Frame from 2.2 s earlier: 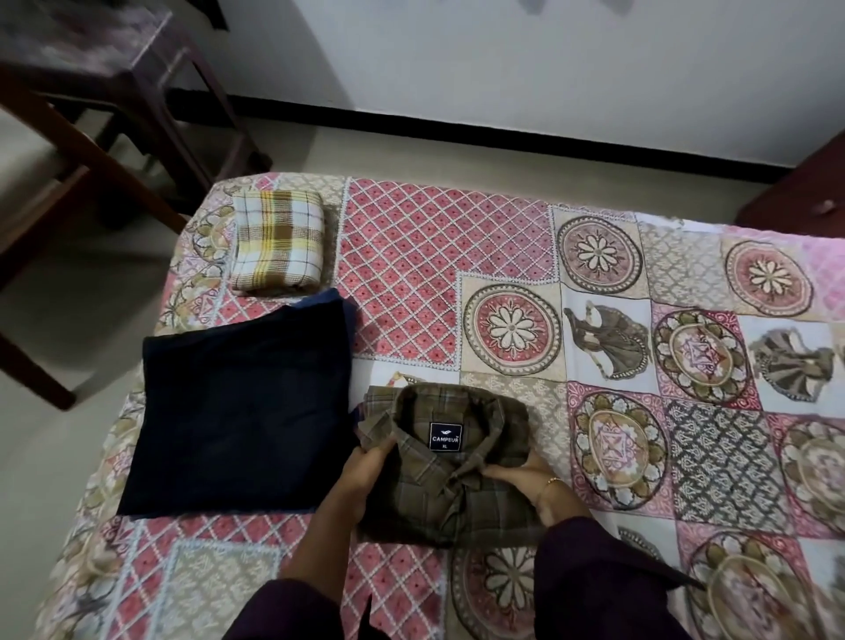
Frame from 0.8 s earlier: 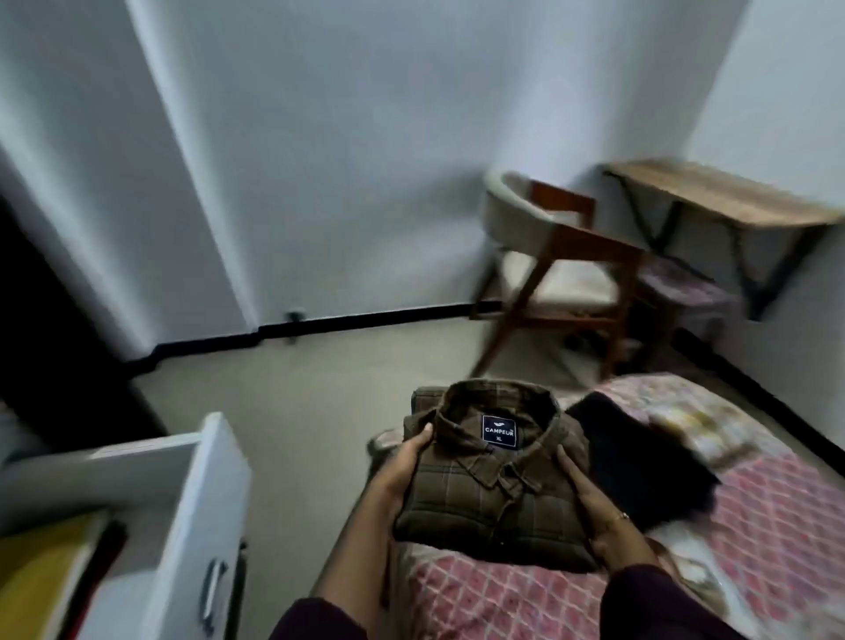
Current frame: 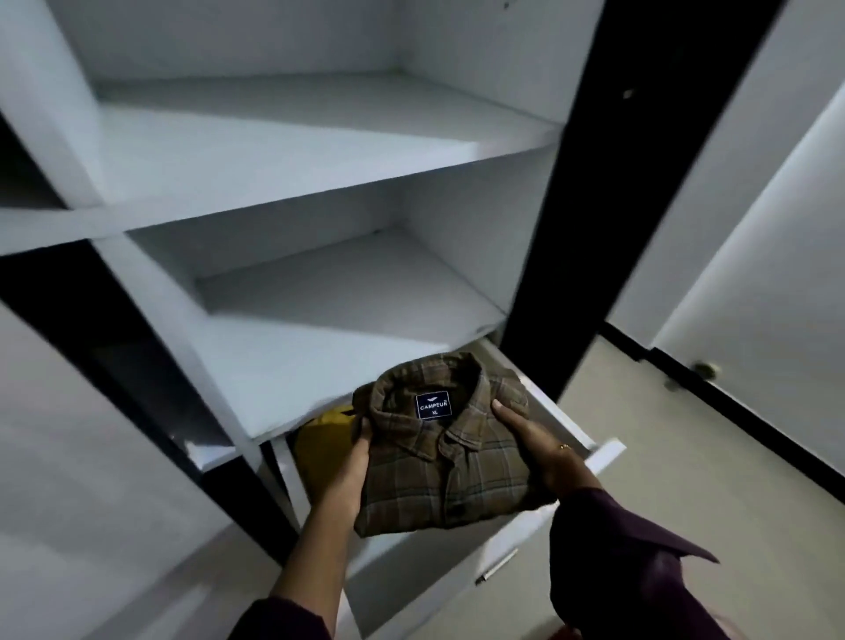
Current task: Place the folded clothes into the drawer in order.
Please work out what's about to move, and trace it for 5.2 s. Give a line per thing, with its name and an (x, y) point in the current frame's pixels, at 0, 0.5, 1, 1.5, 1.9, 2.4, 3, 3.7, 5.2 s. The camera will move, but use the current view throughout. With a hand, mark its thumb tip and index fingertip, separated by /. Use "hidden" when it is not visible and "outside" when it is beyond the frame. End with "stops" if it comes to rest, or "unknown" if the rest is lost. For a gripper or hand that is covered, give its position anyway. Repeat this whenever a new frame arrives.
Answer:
folded olive plaid shirt: (442, 446) (439, 487) (415, 518) (418, 508) (415, 517) (413, 504) (424, 518) stops
left hand: (371, 420)/(394, 448) (374, 511)/(396, 535) unknown
right hand: (481, 406)/(473, 421) (475, 452)/(472, 462) (447, 491)/(448, 499) (434, 477)/(456, 474) (435, 489)/(442, 500) (437, 452)/(453, 457) (697, 571)/(702, 561) outside outside

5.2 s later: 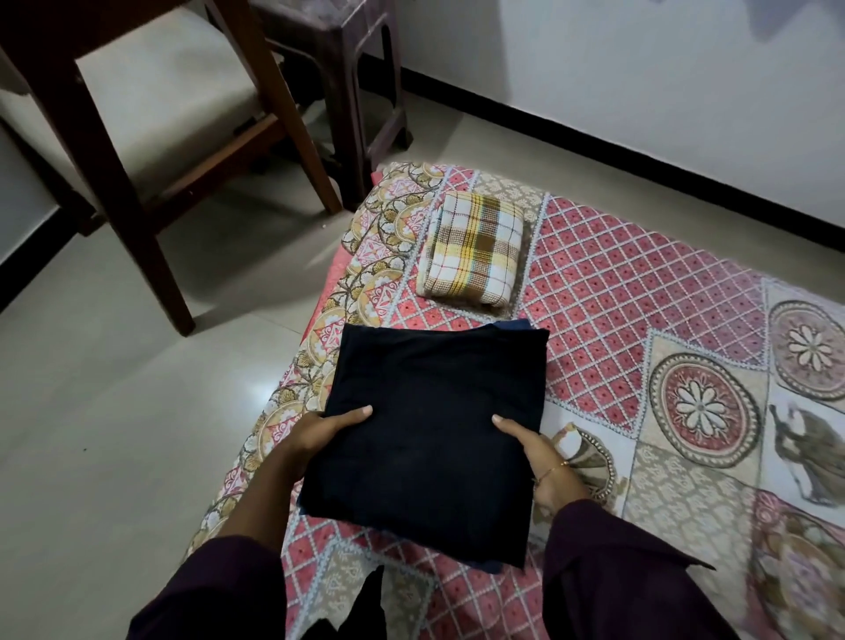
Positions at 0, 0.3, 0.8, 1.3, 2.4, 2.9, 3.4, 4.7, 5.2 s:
folded dark trousers stack: (429, 435) (425, 449) (365, 504) hidden hidden hidden outside outside outside
left hand: (373, 413)/(361, 423) (354, 427)/(357, 438) (125, 623)/(186, 593) unknown
right hand: (487, 418)/(484, 426) (495, 437)/(479, 437) (436, 543)/(410, 454) unknown

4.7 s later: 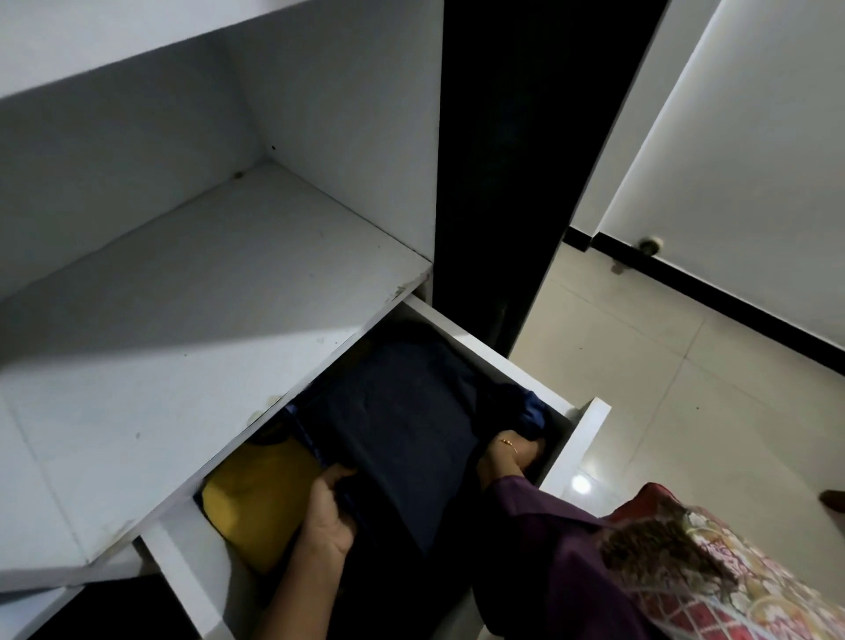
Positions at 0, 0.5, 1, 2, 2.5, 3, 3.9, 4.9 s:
folded dark trousers stack: (403, 429) (412, 428) (422, 428) (423, 421) (434, 407) stops

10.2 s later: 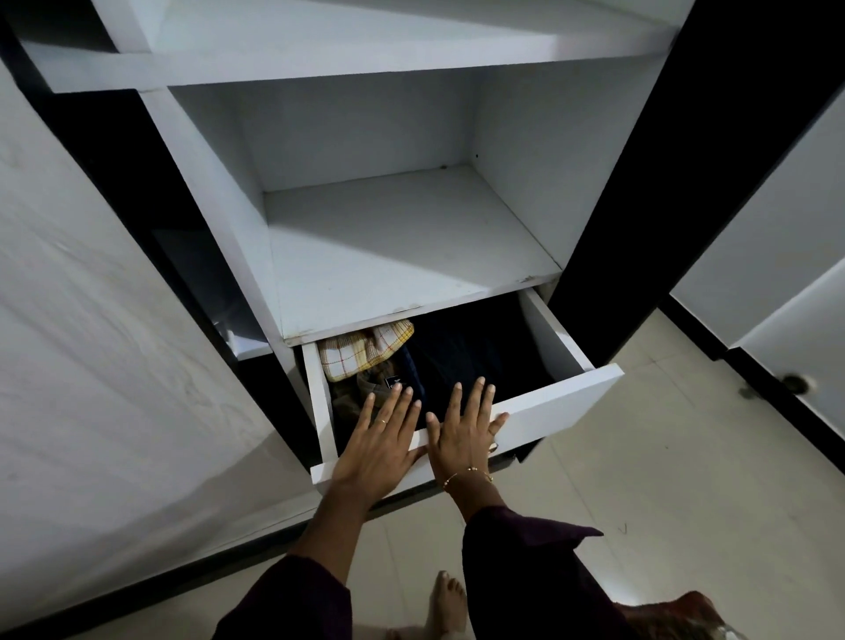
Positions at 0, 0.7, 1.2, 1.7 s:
white drawer: (456, 389) (431, 353) (420, 347) (421, 343)
left hand: (422, 437)/(399, 418) (388, 423)/(383, 365) (368, 410)/(348, 352) (379, 404)/(351, 345)
right hand: (438, 412)/(458, 378) (433, 397)/(443, 352) (421, 381)/(425, 332) (432, 369)/(425, 321)

